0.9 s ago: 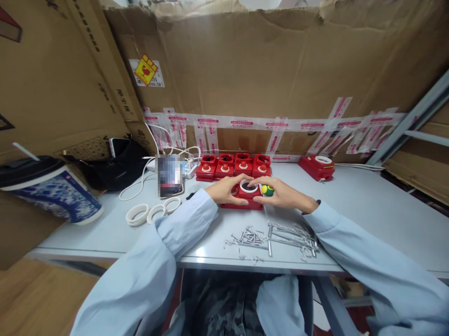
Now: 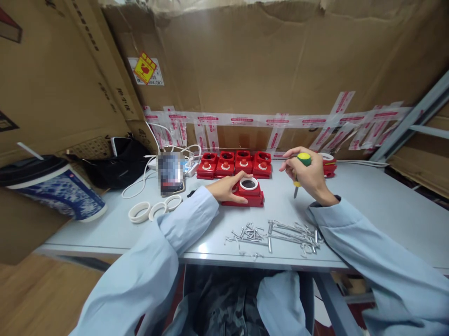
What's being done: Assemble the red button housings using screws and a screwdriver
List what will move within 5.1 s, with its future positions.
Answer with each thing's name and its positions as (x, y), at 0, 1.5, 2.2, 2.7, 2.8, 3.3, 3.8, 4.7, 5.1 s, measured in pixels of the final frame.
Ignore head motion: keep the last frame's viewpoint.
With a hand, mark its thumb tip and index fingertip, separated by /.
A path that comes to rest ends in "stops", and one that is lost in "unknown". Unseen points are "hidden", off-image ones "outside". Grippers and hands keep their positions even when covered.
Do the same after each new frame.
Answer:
green and yellow screwdriver: (300, 172) (270, 195) (297, 167) (288, 166) (288, 166) (286, 168) (285, 168) (276, 164) (263, 159)
right hand: (290, 160)/(288, 157) (267, 179)/(270, 185) (300, 152)/(304, 157) (290, 154)/(293, 159) (290, 155)/(292, 159) (286, 156)/(289, 161) (286, 156)/(289, 162) (274, 148)/(278, 151) (262, 149)/(255, 141)

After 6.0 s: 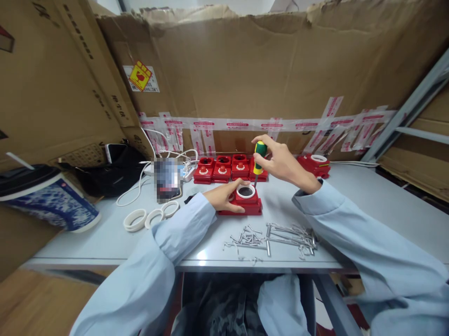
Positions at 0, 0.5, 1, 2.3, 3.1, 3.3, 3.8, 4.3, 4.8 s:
right hand: (254, 155)/(252, 145) (250, 151)/(251, 146) (248, 151)/(255, 150) (253, 148)/(264, 152) (254, 159)/(252, 151) (253, 158)/(260, 154) (256, 167)/(249, 159) (254, 151)/(258, 148) (250, 156)/(263, 159)

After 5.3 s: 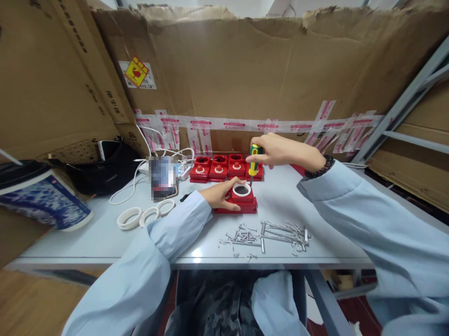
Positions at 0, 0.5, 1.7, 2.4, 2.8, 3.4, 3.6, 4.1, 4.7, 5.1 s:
green and yellow screwdriver: (253, 162) (251, 161) (257, 166) (276, 192) (270, 196) (277, 181) (276, 173) (274, 173) (271, 175) (267, 176)
small silver screw: hidden hidden hidden hidden (257, 231) (255, 213) (254, 200) stops
right hand: (246, 159)/(254, 155) (248, 159)/(245, 152) (251, 147)/(257, 152) (272, 173)/(276, 180) (266, 181)/(267, 186) (278, 162)/(281, 169) (278, 155)/(281, 163) (276, 153)/(279, 162) (272, 159)/(274, 165) (263, 157)/(272, 166)

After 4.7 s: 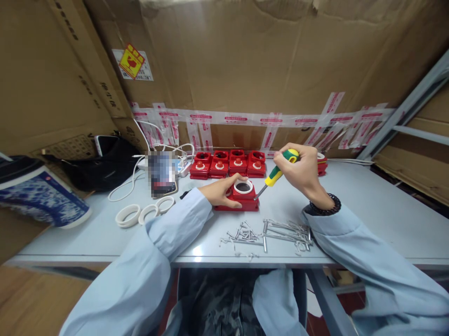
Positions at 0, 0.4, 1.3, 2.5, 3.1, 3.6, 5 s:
green and yellow screwdriver: (275, 173) (270, 173) (262, 168) stops
right hand: (277, 155)/(278, 162) (267, 153)/(276, 163) (254, 153)/(260, 154) (257, 158)/(265, 156) (257, 164)/(256, 156) (256, 164)/(256, 160) (256, 165)/(261, 152)

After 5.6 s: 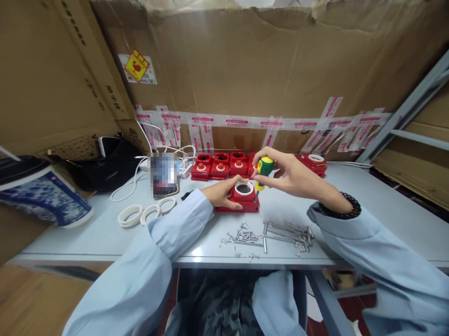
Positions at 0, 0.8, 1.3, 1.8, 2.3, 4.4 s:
green and yellow screwdriver: (262, 175) (264, 171) (263, 171) (261, 173) (259, 170) (268, 159)
left hand: (242, 209)/(248, 184) (242, 209)/(249, 184) (241, 209)/(248, 185) (242, 209)/(248, 184) (241, 209)/(248, 184) (244, 210)/(243, 175)
right hand: (255, 174)/(256, 166) (260, 170)/(257, 159) (259, 170)/(257, 162) (258, 177)/(253, 164) (255, 169)/(251, 159) (260, 150)/(264, 148)

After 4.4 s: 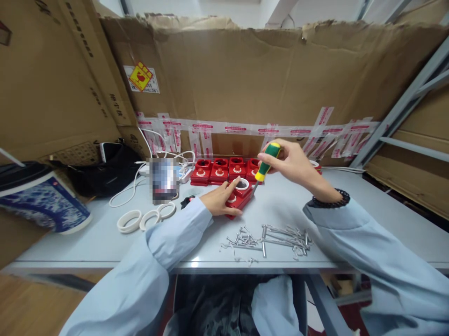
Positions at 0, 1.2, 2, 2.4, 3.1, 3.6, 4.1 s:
green and yellow screwdriver: (265, 165) (269, 183) (272, 178) stops
small silver screw: hidden (249, 217) (251, 207) stops
right hand: (258, 156)/(262, 154) (263, 175)/(266, 170) (270, 168)/(275, 163) (272, 165)/(276, 162) (267, 170)/(271, 165) stops

